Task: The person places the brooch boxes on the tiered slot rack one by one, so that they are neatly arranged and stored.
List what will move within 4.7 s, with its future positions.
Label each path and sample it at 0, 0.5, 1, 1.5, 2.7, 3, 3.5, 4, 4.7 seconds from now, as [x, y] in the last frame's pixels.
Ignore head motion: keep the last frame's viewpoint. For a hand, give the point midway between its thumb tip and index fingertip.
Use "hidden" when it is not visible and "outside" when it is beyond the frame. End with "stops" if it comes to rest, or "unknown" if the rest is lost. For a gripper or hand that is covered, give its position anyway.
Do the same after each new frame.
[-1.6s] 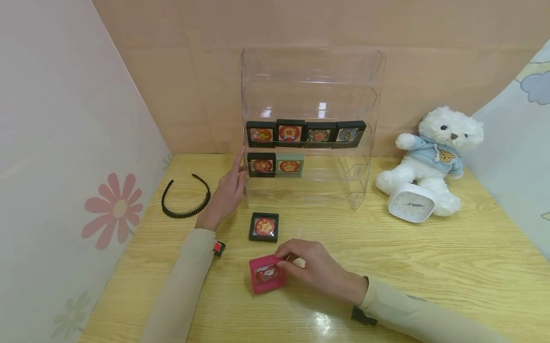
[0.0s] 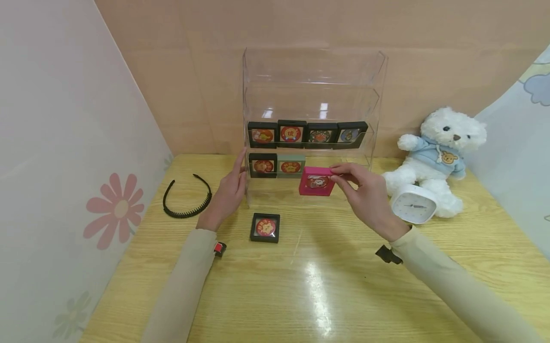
pink brooch box: [317, 182] [323, 162] [320, 161] [318, 166] stops
right hand: [338, 176] [342, 154] [337, 154] [334, 159] [318, 219] [309, 237] [293, 233] [282, 230] [277, 229]

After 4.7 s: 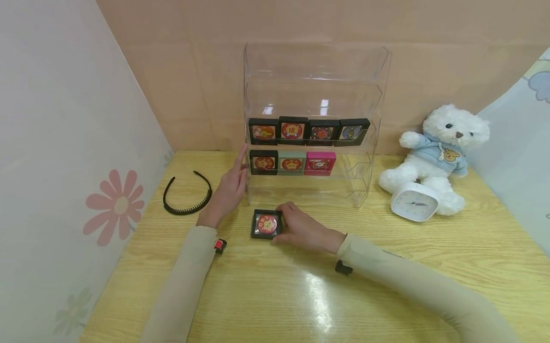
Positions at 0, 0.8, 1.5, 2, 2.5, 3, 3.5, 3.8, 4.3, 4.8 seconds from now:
black brooch box with red and gold badge: [266, 224] [271, 228] [276, 225] [304, 193] [352, 150] [359, 144] [353, 153] [350, 158] [349, 164] [349, 164]
right hand: [278, 227] [283, 225] [288, 221] [323, 188] [376, 144] [382, 137] [376, 144] [370, 151] [368, 155] [368, 156]

